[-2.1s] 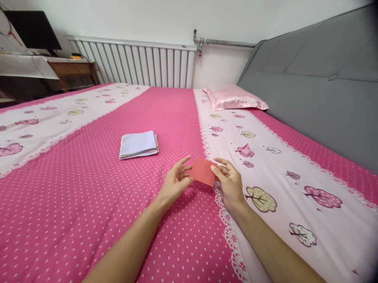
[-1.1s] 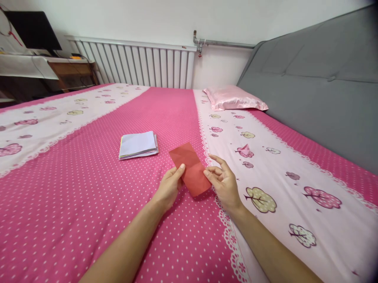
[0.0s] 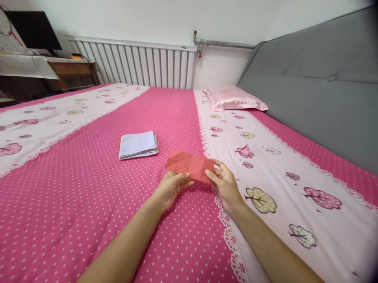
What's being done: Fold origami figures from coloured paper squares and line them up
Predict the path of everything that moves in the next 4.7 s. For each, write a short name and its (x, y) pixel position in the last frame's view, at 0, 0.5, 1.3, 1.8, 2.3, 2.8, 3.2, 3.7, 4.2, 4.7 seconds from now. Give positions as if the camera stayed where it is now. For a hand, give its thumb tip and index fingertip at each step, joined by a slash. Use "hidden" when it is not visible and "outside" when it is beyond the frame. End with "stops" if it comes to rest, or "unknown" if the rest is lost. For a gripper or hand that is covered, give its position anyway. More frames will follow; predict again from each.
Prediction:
red origami paper: (191, 166) (191, 166) (194, 173) (186, 163) (199, 170) (197, 176) (188, 170) (189, 164) (189, 166) (190, 168)
left hand: (192, 175)/(189, 177) (189, 169)/(192, 171) (197, 179)/(196, 165) (189, 176)/(187, 153) (181, 166)/(172, 152) (179, 161)/(189, 179) (185, 167)/(188, 162) (187, 166)/(195, 162) (198, 177)/(200, 170) (199, 178)/(202, 175)
right hand: (207, 170)/(209, 160) (208, 172)/(211, 157) (204, 173)/(210, 159) (198, 185)/(193, 166) (211, 183)/(200, 175) (207, 185)/(199, 181) (200, 183)/(197, 179) (203, 174)/(203, 174) (203, 174)/(208, 166) (201, 175)/(202, 176)

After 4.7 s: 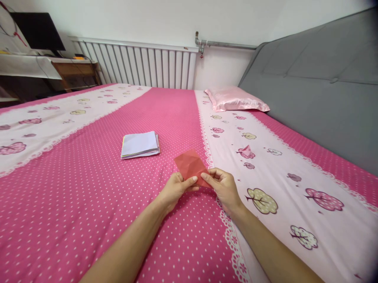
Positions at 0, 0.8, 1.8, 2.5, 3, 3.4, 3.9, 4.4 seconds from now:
red origami paper: (192, 167) (194, 165) (202, 166) (199, 168) (198, 166) (200, 168) (196, 165) (194, 165)
left hand: (201, 178)/(204, 174) (196, 173)/(197, 168) (189, 173)/(190, 162) (194, 171)/(194, 168) (194, 172)/(198, 168) (202, 179)/(199, 171) (197, 173)/(186, 154) (196, 172)/(194, 172)
right hand: (203, 175)/(203, 175) (202, 175)/(203, 171) (205, 175)/(222, 150) (202, 179)/(199, 173) (203, 176)/(202, 174) (205, 173)/(213, 174) (205, 174)/(206, 169) (210, 169)/(206, 171)

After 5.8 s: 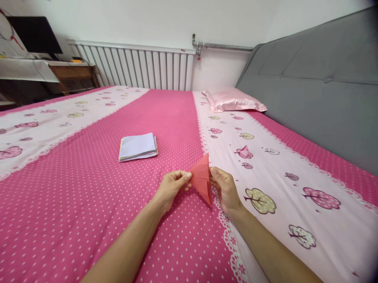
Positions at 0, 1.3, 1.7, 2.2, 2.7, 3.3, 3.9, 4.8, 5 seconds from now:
red origami paper: (201, 178) (206, 186) (207, 186) (214, 179) (199, 181) (200, 186) (207, 187) (198, 182) (205, 182)
left hand: (193, 174)/(191, 181) (198, 177)/(197, 185) (200, 178)/(190, 181) (216, 206)/(204, 176) (197, 180)/(196, 166) (201, 180)/(197, 166) (211, 195)/(209, 192) (194, 180)/(186, 165) (205, 195)/(206, 178)
right hand: (210, 169)/(203, 173) (195, 188)/(196, 173) (197, 184)/(197, 175) (207, 178)/(206, 171) (206, 179)/(194, 172) (201, 178)/(203, 174) (209, 169)/(210, 172) (205, 178)/(204, 179) (205, 182)/(205, 179)

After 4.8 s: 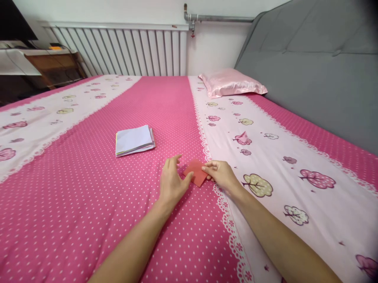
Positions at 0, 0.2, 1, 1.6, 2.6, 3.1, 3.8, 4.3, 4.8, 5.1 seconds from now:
red origami paper: (196, 172) (203, 172) (195, 176) (195, 176) (193, 173) (195, 175) (197, 175) (196, 174) (198, 182) (201, 190)
left hand: (191, 171)/(183, 156) (203, 185)/(203, 168) (203, 192)/(190, 170) (192, 177)/(188, 165) (185, 168)/(189, 169) (188, 171)/(194, 173) (198, 174)/(204, 174) (196, 171)/(201, 174) (198, 175)/(201, 182) (202, 183)/(200, 190)
right hand: (202, 168)/(202, 168) (202, 172)/(203, 168) (205, 177)/(197, 171) (206, 181)/(199, 174) (203, 176)/(197, 168) (202, 177)/(194, 174) (196, 173)/(196, 171) (198, 170)/(202, 161) (199, 171)/(196, 164) (198, 172)/(201, 174)

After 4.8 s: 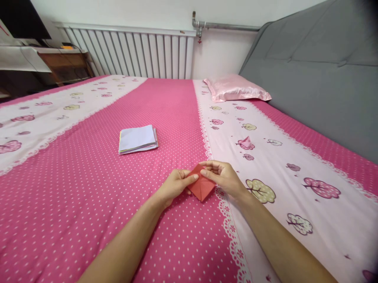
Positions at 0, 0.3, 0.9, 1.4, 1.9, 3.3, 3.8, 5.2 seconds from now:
red origami paper: (201, 183) (203, 192) (194, 162) (197, 158) (196, 164) (192, 179) (182, 196) (176, 205)
left hand: (201, 176)/(203, 183) (205, 184)/(202, 192) (185, 160)/(191, 168) (189, 164)/(189, 165) (189, 168)/(191, 164) (187, 174)/(183, 175) (179, 193)/(178, 184) (175, 190)/(175, 199)
right hand: (202, 172)/(199, 165) (201, 173)/(203, 176) (205, 167)/(208, 167) (198, 173)/(200, 171) (210, 165)/(204, 158) (199, 175)/(196, 172) (188, 183)/(192, 176) (187, 198)/(183, 195)

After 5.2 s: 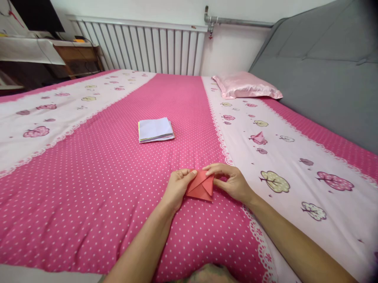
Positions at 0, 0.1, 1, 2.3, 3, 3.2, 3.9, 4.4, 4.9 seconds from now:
red origami paper: (200, 185) (200, 185) (205, 185) (201, 165) (204, 171) (202, 172) (201, 173) (198, 169) (196, 164)
left hand: (199, 171)/(198, 180) (200, 171)/(198, 180) (208, 181)/(207, 180) (198, 172)/(194, 170) (204, 178)/(204, 176) (203, 178)/(203, 176) (204, 178)/(205, 177) (201, 176)/(197, 181) (195, 170)/(193, 170)
right hand: (210, 179)/(206, 176) (209, 180)/(204, 179) (204, 184)/(209, 173) (210, 173)/(209, 159) (209, 175)/(209, 164) (207, 176)/(205, 164) (209, 174)/(203, 172) (213, 169)/(210, 170) (211, 171)/(214, 175)

